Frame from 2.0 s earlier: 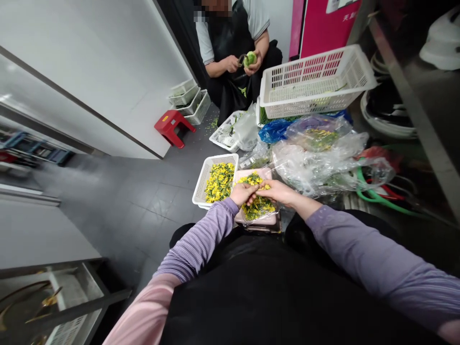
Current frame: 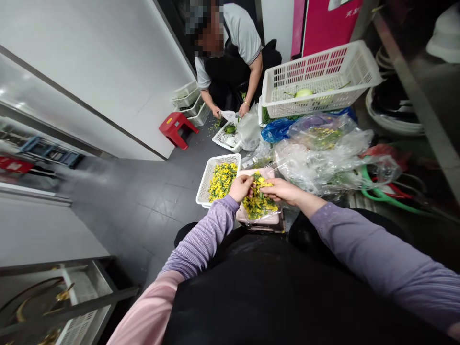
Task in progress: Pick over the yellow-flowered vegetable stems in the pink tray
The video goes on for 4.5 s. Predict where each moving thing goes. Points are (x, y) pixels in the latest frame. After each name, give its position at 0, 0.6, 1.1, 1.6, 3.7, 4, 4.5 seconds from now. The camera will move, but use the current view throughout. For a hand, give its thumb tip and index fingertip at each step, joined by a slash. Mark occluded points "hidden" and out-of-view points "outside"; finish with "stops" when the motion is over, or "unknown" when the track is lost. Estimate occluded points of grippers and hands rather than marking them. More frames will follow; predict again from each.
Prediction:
bunch of yellow-flowered vegetable stems: (266, 188) (268, 188) (269, 186) (269, 187) hidden (273, 186) (282, 175)
left hand: (257, 182)/(257, 186) (265, 192)/(262, 195) (259, 194)/(260, 198) (261, 196)/(258, 200) (264, 202)/(270, 201) (261, 200)/(264, 205) (274, 205)/(273, 205)

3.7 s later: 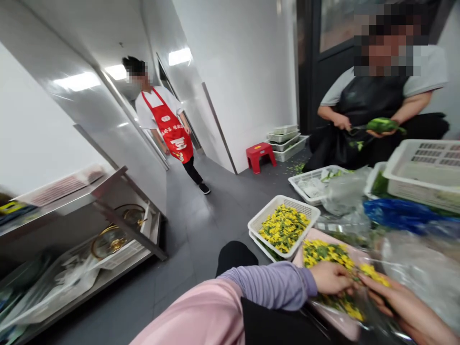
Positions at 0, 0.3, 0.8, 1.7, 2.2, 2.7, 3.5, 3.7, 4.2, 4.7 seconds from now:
bunch of yellow-flowered vegetable stems: hidden (386, 277) (412, 274) (398, 272) (370, 264) (349, 262) (369, 259) (371, 258) stops
left hand: (351, 284)/(362, 290) (349, 278)/(349, 288) (360, 300)/(356, 298) (350, 288)/(356, 288) (359, 258)/(351, 252) (347, 249)/(342, 254) (357, 258)/(352, 263) (365, 264)/(353, 263) (360, 252)/(352, 257) (353, 250)/(359, 252)

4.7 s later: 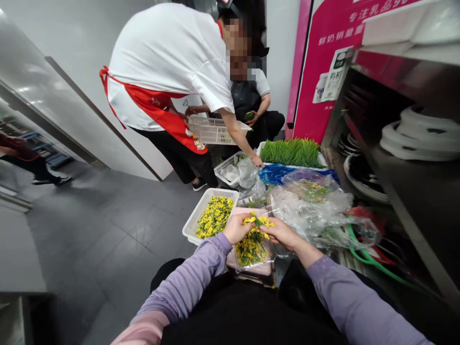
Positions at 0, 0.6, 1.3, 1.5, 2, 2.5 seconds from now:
right hand: (259, 227)/(261, 227) (263, 226)/(265, 227) (262, 233)/(263, 233) (261, 236)/(263, 236) (263, 233)/(261, 231) (256, 231)/(256, 230)

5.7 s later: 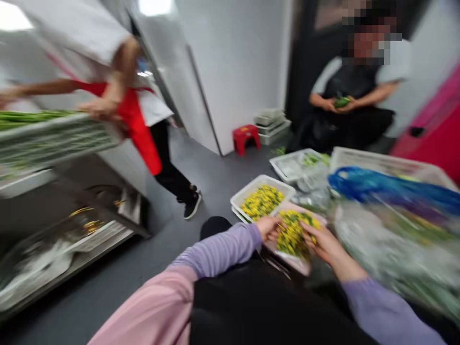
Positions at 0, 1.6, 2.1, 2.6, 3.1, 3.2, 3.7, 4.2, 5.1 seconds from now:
bunch of yellow-flowered vegetable stems: (310, 228) hidden hidden (307, 224) (314, 221) (315, 223) (317, 222) (327, 225) (355, 223)
left hand: (287, 221)/(289, 230) (309, 235)/(310, 235) (309, 243)/(303, 244) (294, 211)/(300, 231) (309, 223)/(304, 227) (309, 226)/(302, 227) (310, 223)/(306, 223) (306, 226)/(306, 228) (313, 238)/(313, 236)

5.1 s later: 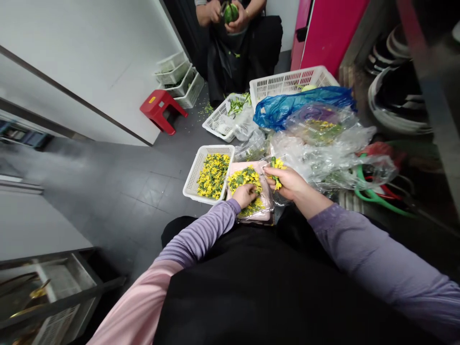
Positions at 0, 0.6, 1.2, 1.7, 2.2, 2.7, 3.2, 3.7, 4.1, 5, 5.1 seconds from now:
bunch of yellow-flowered vegetable stems: (277, 172) (260, 183) (258, 183) (258, 182) (257, 180) (262, 178) (269, 176) (271, 177) (261, 186) (271, 179) (272, 178)
left hand: (257, 194)/(257, 192) (250, 187)/(247, 187) (241, 180)/(239, 184) (241, 181)/(239, 184) (247, 178)/(245, 182) (254, 184)/(254, 183) (258, 198)/(255, 198) (257, 196)/(257, 195) (252, 186)/(251, 190) (263, 204)/(265, 204) (264, 203)/(264, 203)
right hand: (263, 170)/(268, 172) (248, 186)/(252, 183) (248, 186)/(251, 185) (248, 186)/(252, 187) (248, 180)/(252, 181) (251, 180)/(255, 179) (258, 175)/(262, 176) (260, 178)/(263, 175) (250, 192)/(253, 187) (263, 177)/(262, 173) (264, 177)/(263, 174)

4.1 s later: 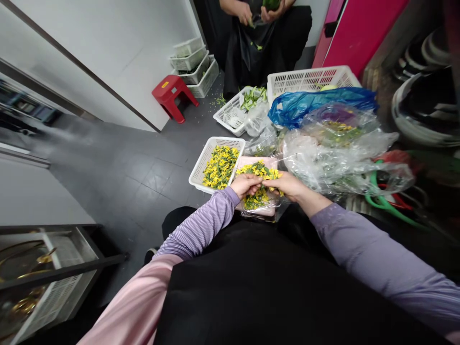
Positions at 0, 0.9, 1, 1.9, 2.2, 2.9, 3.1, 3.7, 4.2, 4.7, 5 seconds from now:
bunch of yellow-flowered vegetable stems: (273, 179) (284, 173) (286, 173) (280, 173) (285, 170) (287, 172) (279, 173) (276, 179) (277, 182) (279, 179) (279, 178)
left hand: (264, 178)/(261, 182) (270, 199)/(271, 199) (270, 198)/(270, 198) (260, 179)/(259, 177) (265, 195)/(263, 193) (257, 172)/(256, 172) (255, 174)/(252, 174) (258, 172)/(256, 172) (260, 180)/(258, 182) (263, 182)/(263, 189) (270, 183)/(269, 188)
right hand: (262, 184)/(264, 180) (276, 171)/(275, 167) (277, 171)/(277, 167) (268, 173)/(272, 172) (273, 169)/(276, 168) (275, 167)/(278, 167) (267, 174)/(269, 173) (264, 183)/(269, 182) (265, 185)/(265, 186) (267, 180)/(269, 182) (266, 179)/(269, 179)

